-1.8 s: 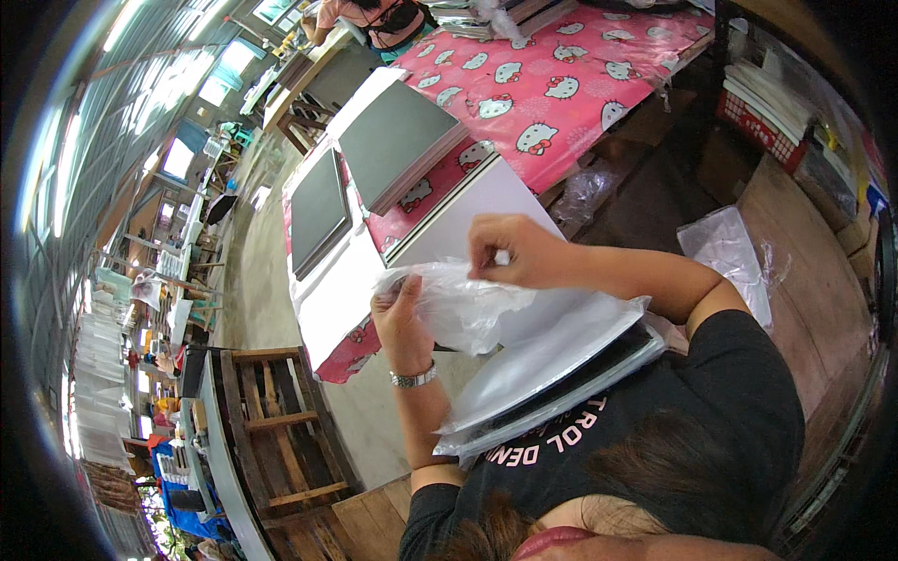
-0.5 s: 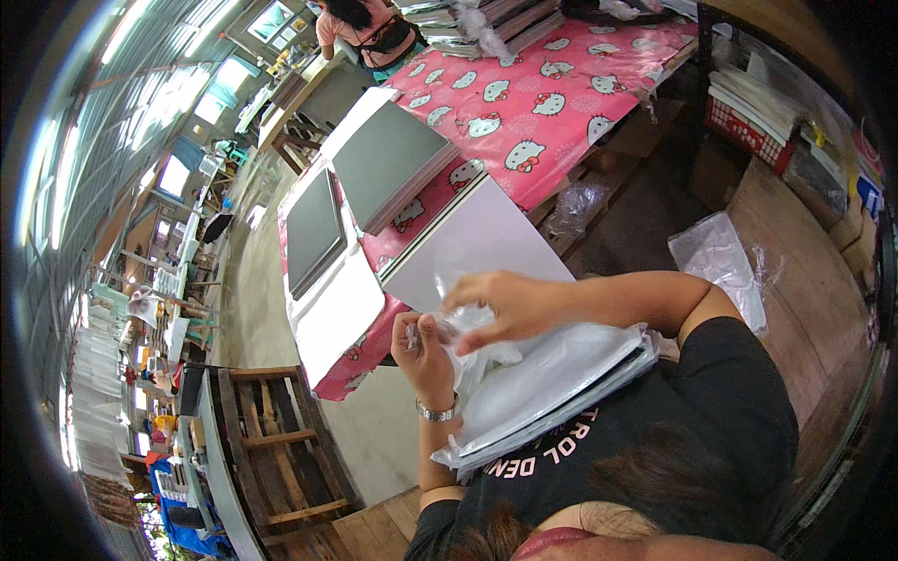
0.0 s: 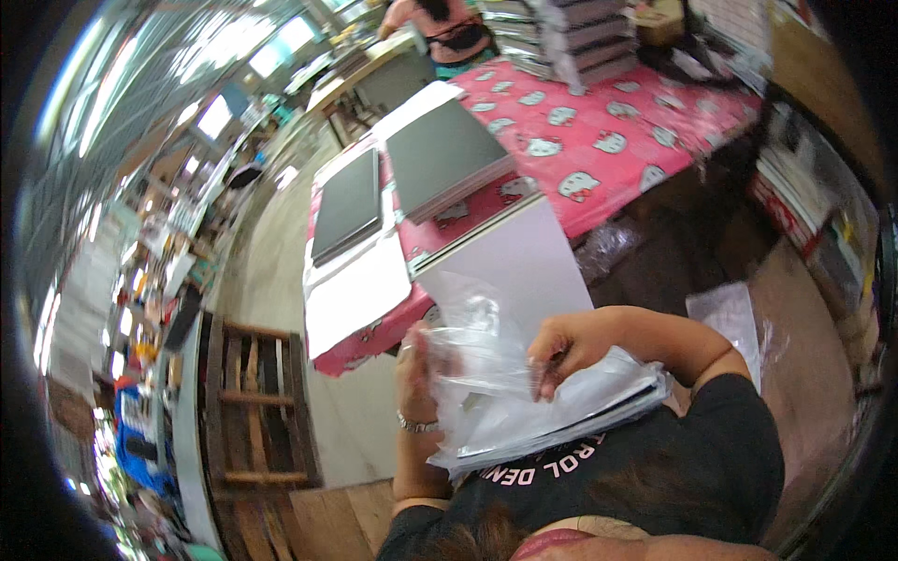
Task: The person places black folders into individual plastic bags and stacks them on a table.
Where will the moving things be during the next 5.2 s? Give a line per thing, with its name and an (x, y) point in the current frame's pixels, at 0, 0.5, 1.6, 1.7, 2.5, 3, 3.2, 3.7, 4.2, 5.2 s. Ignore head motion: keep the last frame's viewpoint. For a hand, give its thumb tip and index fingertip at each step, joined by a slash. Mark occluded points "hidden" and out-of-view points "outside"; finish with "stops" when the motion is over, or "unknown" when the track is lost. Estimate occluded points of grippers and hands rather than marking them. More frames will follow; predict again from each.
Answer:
clear plastic bag: (480, 344) (409, 379) (464, 367) (464, 372) (493, 321) (531, 370) (567, 371) (546, 394) stops
black and white folder: (512, 273) (512, 273) (512, 273) (512, 273) (516, 323) (545, 374) (573, 372) (545, 400) stops
clear plastic bag: hidden hidden hidden hidden (369, 455) (369, 455) (369, 455) (425, 411) (491, 354) (469, 306)
left hand: (413, 333)/(434, 344) (365, 338)/(398, 338) (420, 364)/(431, 355) (423, 369)/(433, 363) (457, 331)/(434, 303) (489, 383)/(491, 382) (512, 383)/(516, 378) (436, 346)/(446, 335) (474, 340)/(452, 296) (475, 292)/(441, 267)
right hand: (543, 394)/(539, 394) (559, 369)/(570, 370) (612, 262)/(585, 256) (611, 269)/(579, 255) (599, 256)/(579, 230) (630, 300)/(619, 284) (619, 318)/(612, 312) (590, 368)/(579, 365) (518, 297)/(495, 248) (482, 274)/(480, 267)

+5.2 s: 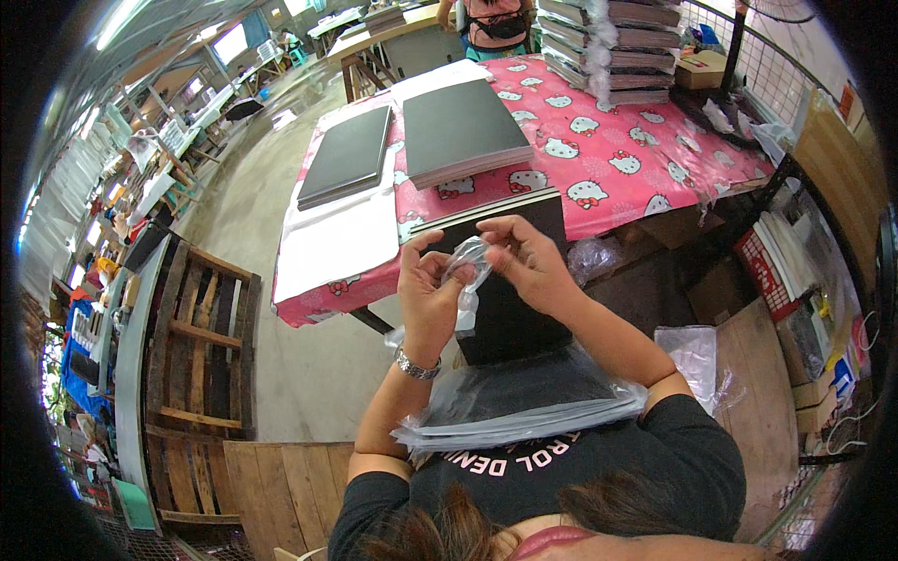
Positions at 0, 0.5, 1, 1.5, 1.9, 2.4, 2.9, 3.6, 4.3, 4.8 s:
clear plastic bag: (463, 280) (476, 289) (491, 292) (461, 355) (494, 334) (488, 329) (478, 291) (511, 379) (527, 376) (524, 388)
black and white folder: (505, 295) (505, 295) (505, 295) (505, 295) (505, 295) (505, 295) (489, 303) (517, 383) (527, 384) (524, 393)
left hand: (472, 268)/(443, 235) (484, 270)/(445, 227) (470, 286)/(469, 275) (399, 327)/(439, 336) (455, 369)/(469, 362) (441, 340)/(464, 328) (436, 288)/(420, 260) (455, 375)/(449, 387) (468, 374)/(468, 379) (420, 331)/(414, 325)
right hand: (483, 251)/(483, 244) (491, 239)/(489, 243) (504, 277)/(503, 286) (561, 313)/(553, 317) (590, 274)/(571, 266) (604, 243)/(588, 214) (585, 249)/(575, 217) (624, 330)/(614, 311) (578, 341)/(573, 337) (585, 333)/(584, 329)

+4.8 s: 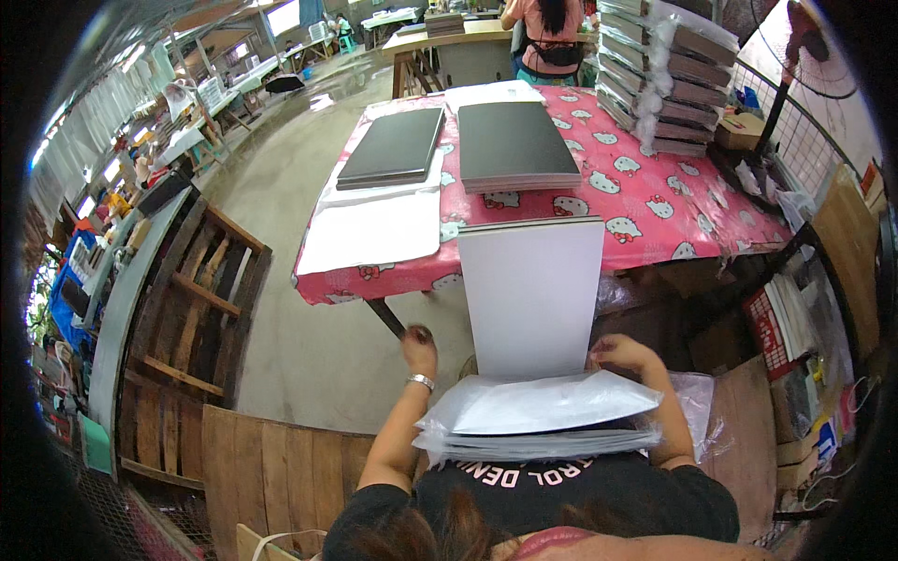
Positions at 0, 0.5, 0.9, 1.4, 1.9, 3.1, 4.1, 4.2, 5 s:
clear plastic bag: hidden (387, 233) (391, 228) (508, 310) (528, 321) (559, 304) (549, 292) (553, 288) (491, 332)
left hand: (439, 336)/(434, 329) (397, 241)/(391, 239) (366, 217)/(365, 212) (504, 327)/(490, 314) (531, 266)/(548, 272) (542, 252)/(535, 248) (532, 253)/(524, 239) (536, 250)/(528, 239) (431, 316)/(447, 315)
right hand: (600, 367)/(599, 363) (600, 344)/(585, 331) (595, 328)/(579, 313) (574, 300)/(569, 240) (538, 278)/(538, 269) (561, 258)/(567, 259) (556, 241)/(560, 242) (558, 235)/(561, 237) (566, 342)/(569, 346)

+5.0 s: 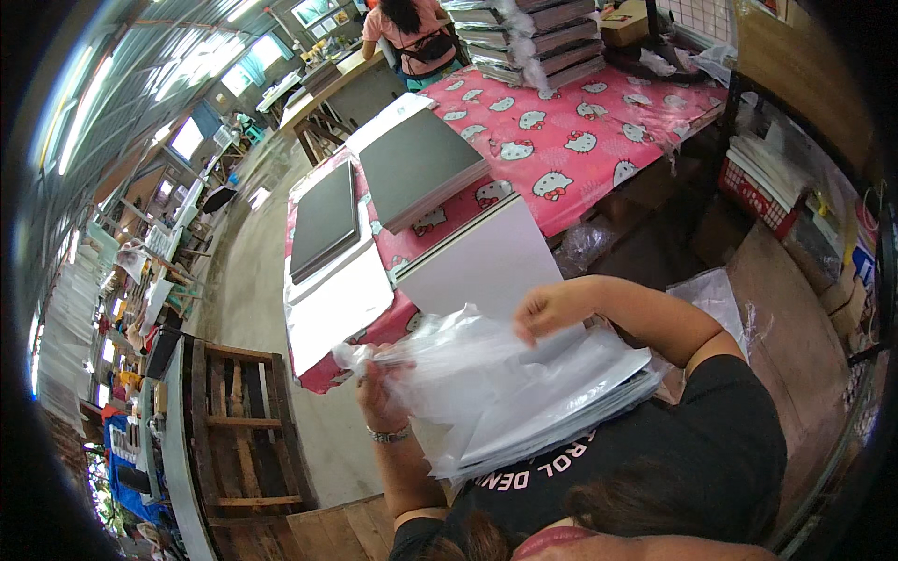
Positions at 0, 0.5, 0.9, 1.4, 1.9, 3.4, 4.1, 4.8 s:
clear plastic bag: (449, 362) (510, 333) (528, 307) (511, 287) (488, 296) (578, 388) stops
black and white folder: (484, 276) (484, 276) (484, 276) (484, 276) (512, 309) (576, 393) stops
clear plastic bag: hidden hidden hidden hidden hidden (496, 332) (502, 303) (494, 359)
left hand: (399, 369)/(414, 360) (461, 403)/(468, 390) (460, 399)/(465, 384) (396, 353)/(417, 333) (409, 322)/(396, 303) (447, 311)/(442, 278) (454, 288)/(439, 264) (424, 335)/(434, 342)
right hand: (527, 331)/(535, 332) (556, 249)/(552, 259) (555, 235)/(548, 239) (567, 220)/(528, 193) (547, 244)/(532, 216) (496, 304)/(467, 249) (472, 264)/(482, 256) (533, 343)/(514, 341)

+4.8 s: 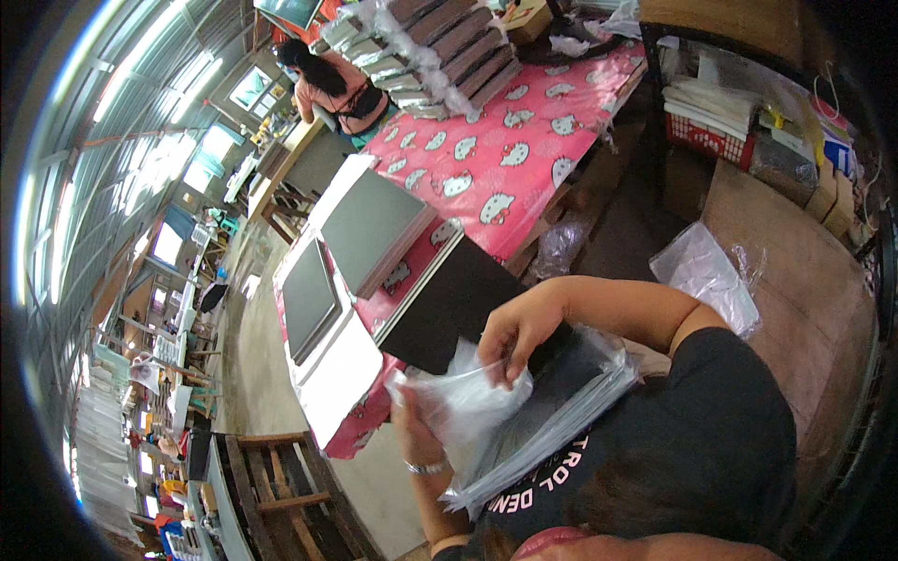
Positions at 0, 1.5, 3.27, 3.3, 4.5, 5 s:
clear plastic bag: (466, 400) (439, 311) (534, 404) stops
black and white folder: (452, 309) (488, 330) (534, 408) stops
left hand: (411, 388)/(424, 392) (384, 367)/(375, 357) (447, 375)/(425, 329) (440, 373)/(413, 324) (399, 353)/(406, 348) (426, 428)/(427, 410)
right hand: (504, 373)/(489, 375) (488, 262)/(458, 237) (466, 364)/(425, 309) (463, 349)/(425, 296) (439, 343)/(444, 349) (504, 335)/(510, 339)

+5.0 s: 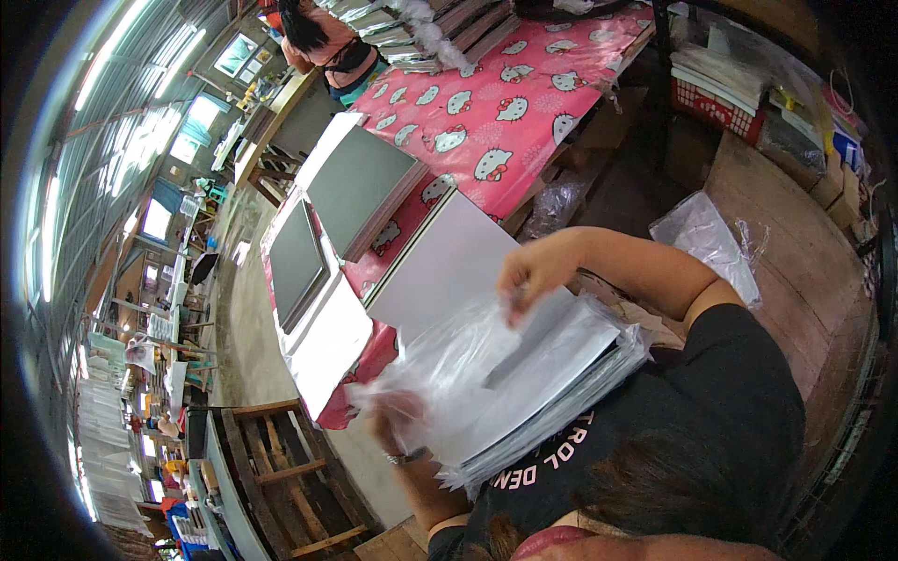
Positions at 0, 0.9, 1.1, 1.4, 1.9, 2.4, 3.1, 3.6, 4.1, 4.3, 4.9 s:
clear plastic bag: (446, 367) (471, 314) (442, 307) (432, 295) (495, 336) (540, 384) stops
black and white folder: (449, 266) (449, 266) (449, 266) (470, 297) (497, 341) (541, 389) stops
clear plastic bag: hidden hidden hidden hidden hidden hidden (447, 341) (446, 325) (508, 320) (469, 369) (470, 332)
left hand: (419, 398)/(421, 378) (433, 386)/(440, 379) (362, 355)/(371, 337) (382, 338)/(365, 318) (448, 388)/(451, 383) (458, 390)/(456, 384) (438, 332)/(414, 294) (431, 303)/(420, 293) (432, 383)/(438, 375) (402, 403)/(408, 387) (405, 390)/(406, 379)
right hand: (503, 302)/(509, 306) (501, 231)/(491, 228) (485, 218)/(466, 204) (486, 226)/(461, 209) (555, 275)/(540, 270) (547, 294)/(542, 299) (458, 292)/(436, 276) (416, 271)/(425, 270) (538, 278)/(522, 299) (516, 303)/(513, 308) (496, 271)/(500, 281)

